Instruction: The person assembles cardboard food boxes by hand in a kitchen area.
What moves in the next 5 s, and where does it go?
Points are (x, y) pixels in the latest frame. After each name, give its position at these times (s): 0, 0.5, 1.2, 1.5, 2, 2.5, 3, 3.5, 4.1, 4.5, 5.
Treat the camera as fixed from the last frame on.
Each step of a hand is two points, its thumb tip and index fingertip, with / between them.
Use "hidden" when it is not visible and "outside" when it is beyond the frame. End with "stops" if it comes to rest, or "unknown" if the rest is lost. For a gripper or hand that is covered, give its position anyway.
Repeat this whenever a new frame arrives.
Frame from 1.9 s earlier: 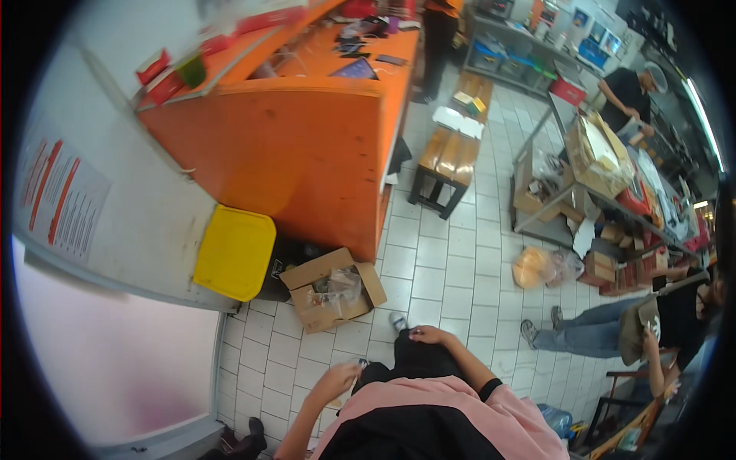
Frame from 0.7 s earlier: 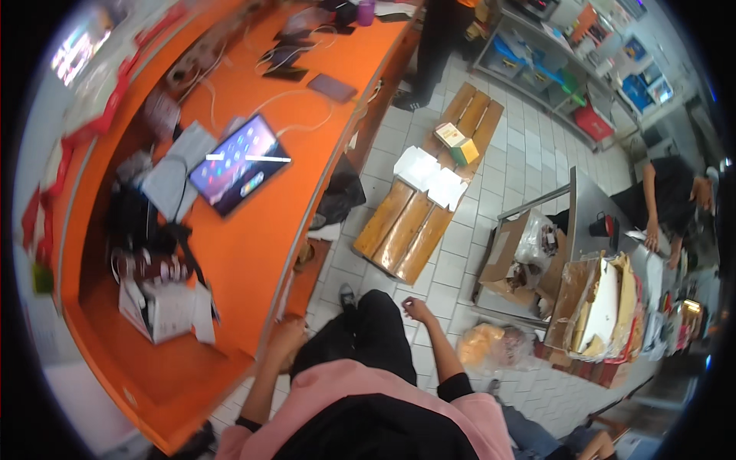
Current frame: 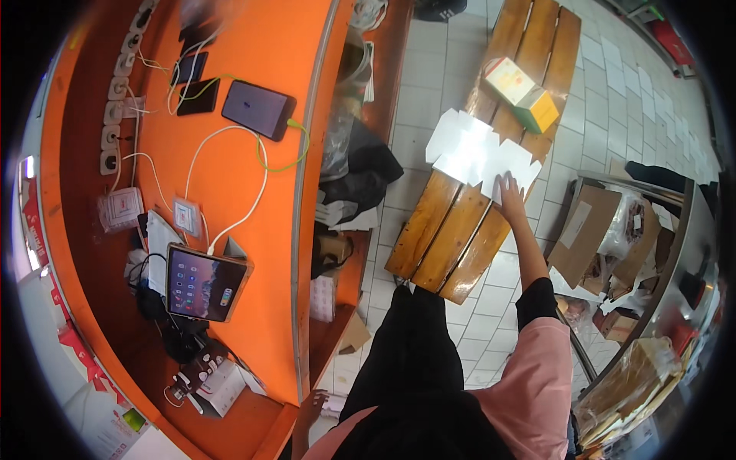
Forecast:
printed cardboard food box blank: (481, 155) (485, 157) (491, 159) (478, 223) (248, 451) outside outside outside outside outside outside
left hand: (323, 396)/(324, 392) (338, 386)/(344, 383) (356, 368)/(356, 363) (371, 352)/(376, 345) (353, 378)/(344, 352) (324, 422)/(309, 403) outside/(272, 455) outside outside outside outside
right hand: (499, 201)/(499, 178) (499, 191)/(499, 178) (521, 192)/(515, 184) (497, 234)/(493, 225) (354, 385)/(343, 377) (285, 418)/(263, 414) outside outside/(268, 457) outside outside (258, 457)/(252, 457)

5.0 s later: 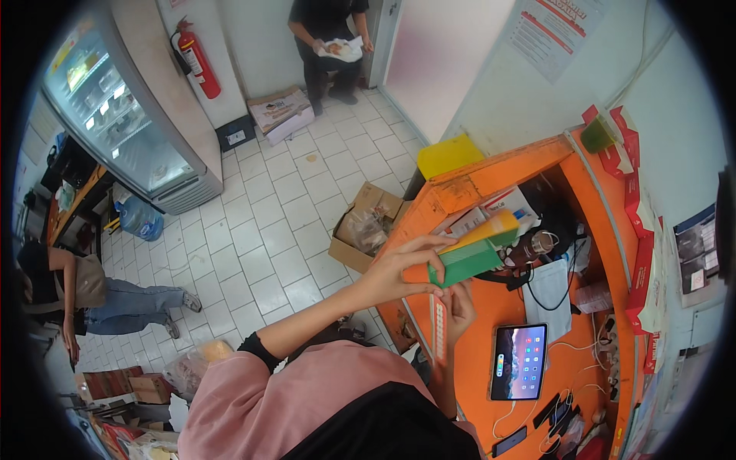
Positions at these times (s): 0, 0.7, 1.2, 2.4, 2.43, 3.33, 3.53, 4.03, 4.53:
printed cardboard food box blank: (458, 267) (412, 295) (353, 282) (288, 74) (289, 72) (330, 47) (335, 54) (331, 82) (301, 123)
left hand: (438, 289)/(442, 270) (404, 307)/(414, 271) (333, 297)/(343, 272) (279, 68)/(281, 62) (281, 65)/(283, 60) (325, 40)/(326, 30) (348, 42)/(351, 36) (355, 75)/(363, 71) (344, 112)/(351, 109)
right hand: (446, 287)/(453, 274) (437, 281)/(446, 276) (372, 289)/(387, 279) (303, 63)/(305, 58) (304, 62)/(306, 58) (329, 41)/(333, 37) (347, 42)/(351, 41) (344, 75)/(349, 77) (318, 105)/(322, 107)

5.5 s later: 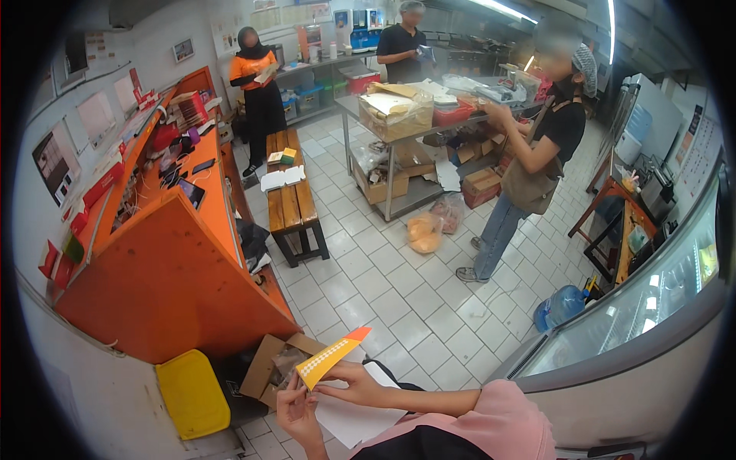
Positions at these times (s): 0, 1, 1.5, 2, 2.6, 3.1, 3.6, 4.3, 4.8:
printed cardboard food box blank: (343, 385) (343, 361) (303, 353) (305, 355) (315, 356) (347, 366) (387, 394) (363, 375) (367, 367)
left hand: (311, 391)/(302, 391) (343, 407)/(320, 385) (274, 404)/(286, 387) (285, 408)/(297, 391) (291, 412)/(292, 400) (313, 409)/(312, 399) (345, 423)/(345, 413) (325, 424)/(322, 414) (339, 421)/(333, 413)
right hand: (320, 390)/(312, 377) (331, 385)/(324, 374) (353, 404)/(338, 405) (341, 420)/(325, 418) (332, 418)/(322, 411) (336, 413)/(330, 408) (361, 440)/(354, 428) (343, 425)/(339, 416) (350, 419)/(346, 410)

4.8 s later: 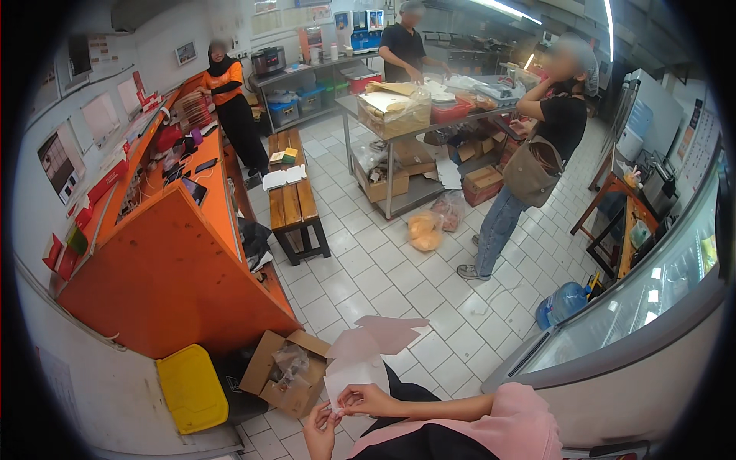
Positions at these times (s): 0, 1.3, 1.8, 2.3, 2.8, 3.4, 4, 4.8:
printed cardboard food box blank: (362, 359) (374, 362) (374, 383) (347, 382) (303, 370) (301, 365) (304, 352) (360, 351)
left hand: (334, 412)/(328, 405) (354, 421)/(347, 415) (365, 435)/(361, 427) (354, 422)/(329, 404) (326, 419)/(300, 405) (327, 421)/(282, 406) (314, 406)/(289, 403) (303, 406)/(295, 400)
right hand: (344, 411)/(341, 401) (364, 418)/(355, 407) (374, 431)/(367, 423) (358, 422)/(349, 418) (323, 411)/(315, 409) (306, 378)/(301, 366) (308, 373)/(303, 365) (340, 369)/(334, 368)

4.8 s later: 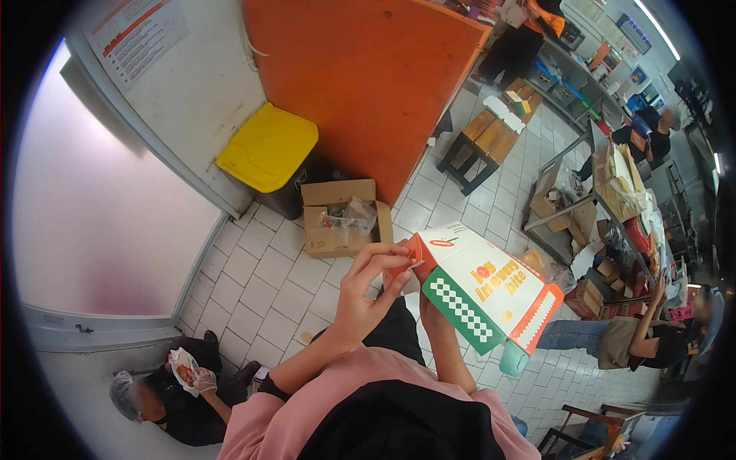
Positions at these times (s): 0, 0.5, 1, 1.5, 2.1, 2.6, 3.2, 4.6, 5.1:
printed cardboard food box blank: (477, 290) (475, 296) (482, 296) (485, 303) (494, 289) (493, 281) (441, 291) (467, 304) (372, 282)
left hand: (404, 274)/(406, 264) (410, 273)/(414, 264) (425, 279)/(430, 270) (450, 277)/(454, 265) (445, 279)/(459, 265) (438, 288)/(445, 282) (431, 256)/(440, 250) (433, 288)/(452, 276) (335, 304)/(326, 291)
right hand: (427, 276)/(425, 271) (425, 280)/(423, 275) (430, 288)/(428, 282) (442, 289)/(448, 278) (457, 288)/(465, 274) (450, 290)/(455, 287) (400, 321)/(401, 306) (432, 292)/(442, 284) (346, 288)/(347, 285)

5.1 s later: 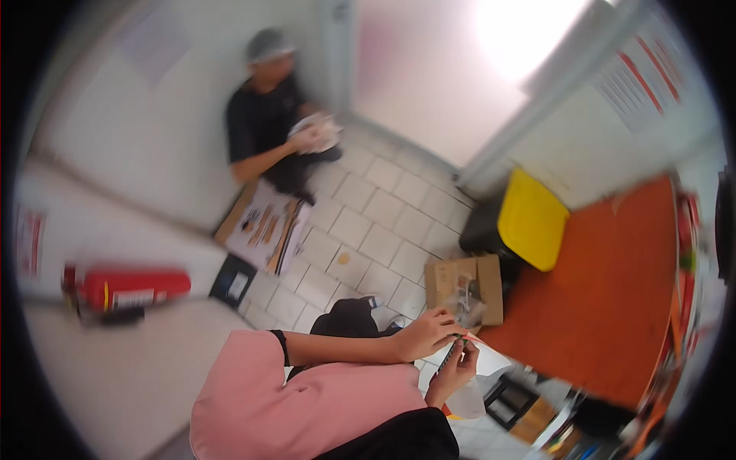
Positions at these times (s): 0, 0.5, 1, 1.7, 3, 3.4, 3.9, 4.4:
printed cardboard food box blank: (471, 370) (406, 281) (383, 213) (360, 169) hidden hidden hidden hidden
left hand: (450, 340)/(464, 332) (351, 292)/(347, 279) (336, 228)/(332, 217) (355, 177)/(339, 173) (361, 214)/(362, 217) (362, 214)/(364, 218) (362, 216)/(366, 220) (366, 218)/(370, 222)
right hand: (460, 345)/(459, 344) (356, 286)/(356, 280) (342, 223)/(342, 219) (364, 178)/(360, 178) (389, 183)/(387, 186) (394, 189)/(392, 191) (399, 192)/(398, 194) (400, 192)/(398, 193)

